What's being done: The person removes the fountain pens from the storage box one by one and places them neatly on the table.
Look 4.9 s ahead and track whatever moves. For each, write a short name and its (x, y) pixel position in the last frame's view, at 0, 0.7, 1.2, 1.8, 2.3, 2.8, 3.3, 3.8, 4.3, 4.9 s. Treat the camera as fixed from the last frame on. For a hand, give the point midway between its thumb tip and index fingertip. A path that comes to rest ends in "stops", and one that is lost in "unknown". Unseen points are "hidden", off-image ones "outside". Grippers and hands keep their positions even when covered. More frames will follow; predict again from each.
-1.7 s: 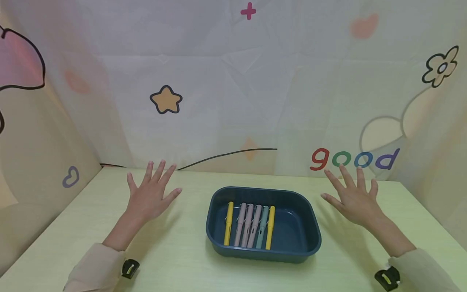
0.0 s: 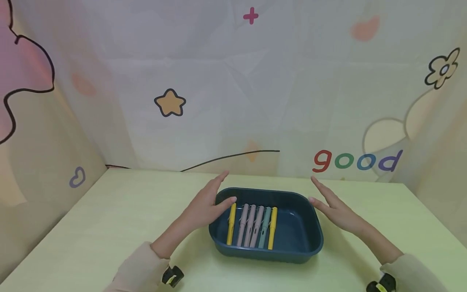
yellow fountain pen: (231, 225) (231, 225) (232, 226) (232, 226) (234, 214) (223, 204) (205, 189) (194, 185) (192, 185) (190, 190)
left hand: (234, 183) (240, 203) (240, 212) (243, 209) (240, 201) (231, 193) (213, 181) (203, 177) (200, 179) (197, 186)
right hand: (308, 186) (302, 194) (301, 201) unknown

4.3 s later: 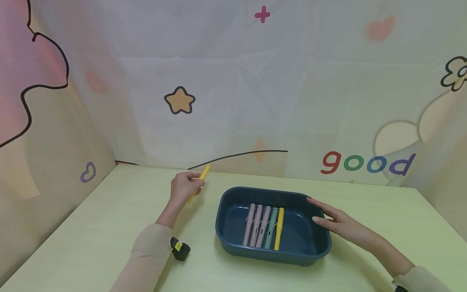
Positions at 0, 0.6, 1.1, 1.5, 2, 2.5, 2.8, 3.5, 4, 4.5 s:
yellow fountain pen: (199, 183) (198, 189) (201, 196) stops
left hand: (207, 177) (204, 185) (208, 192) (207, 191) (206, 189) (206, 189) (206, 185) (237, 192) (254, 202) (255, 210)

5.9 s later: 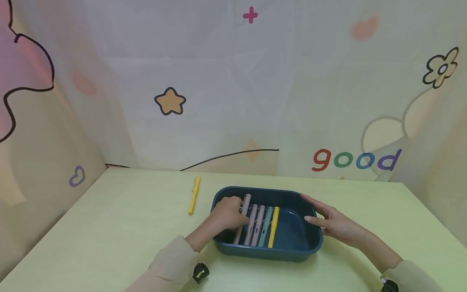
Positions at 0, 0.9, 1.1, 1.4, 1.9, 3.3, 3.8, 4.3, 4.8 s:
pale pink fountain pen: (242, 219) (221, 195) (211, 192) (197, 189) (184, 191) (182, 195) stops
left hand: (247, 212) (227, 183) (217, 181) (204, 179) (192, 182) (189, 187) (189, 188) (188, 186) (196, 180)

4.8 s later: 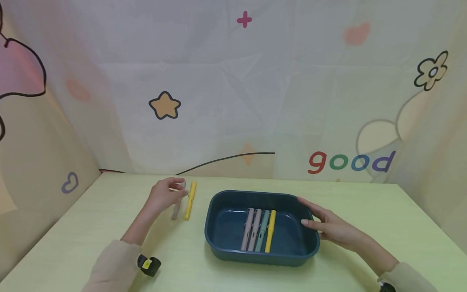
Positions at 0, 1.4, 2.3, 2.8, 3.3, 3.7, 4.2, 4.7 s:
pale pink fountain pen: (247, 230) (247, 230) (248, 229) (247, 228) (245, 221) (243, 214) (234, 207) (211, 202)
left hand: (191, 184) (249, 210) (248, 231) (248, 230) (249, 212) (247, 205) (238, 199) (217, 194)

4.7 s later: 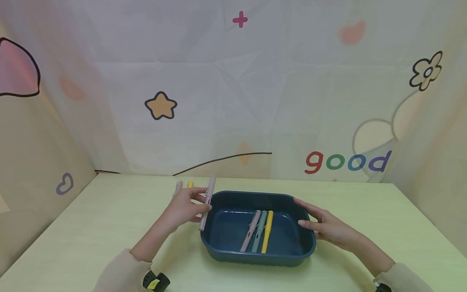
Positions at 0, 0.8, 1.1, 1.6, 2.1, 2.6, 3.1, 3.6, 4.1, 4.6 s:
pale pink fountain pen: (207, 203) (176, 194) (169, 193) (163, 194) (162, 197) (162, 199) stops
left hand: (213, 195) (184, 187) (177, 187) (171, 189) (170, 192) (170, 194) (171, 195) (169, 195) (169, 186) (185, 183)

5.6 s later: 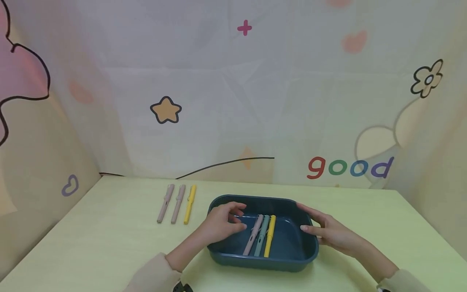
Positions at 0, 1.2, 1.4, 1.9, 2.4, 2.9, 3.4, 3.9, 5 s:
pale pink fountain pen: (253, 235) (253, 234) (253, 233) (253, 230) (255, 224) (249, 217) (231, 208) (206, 201) (163, 195)
left hand: (247, 212) (254, 238) (253, 239) (254, 232) (257, 220) (252, 212) (235, 202) (212, 196) (173, 190)

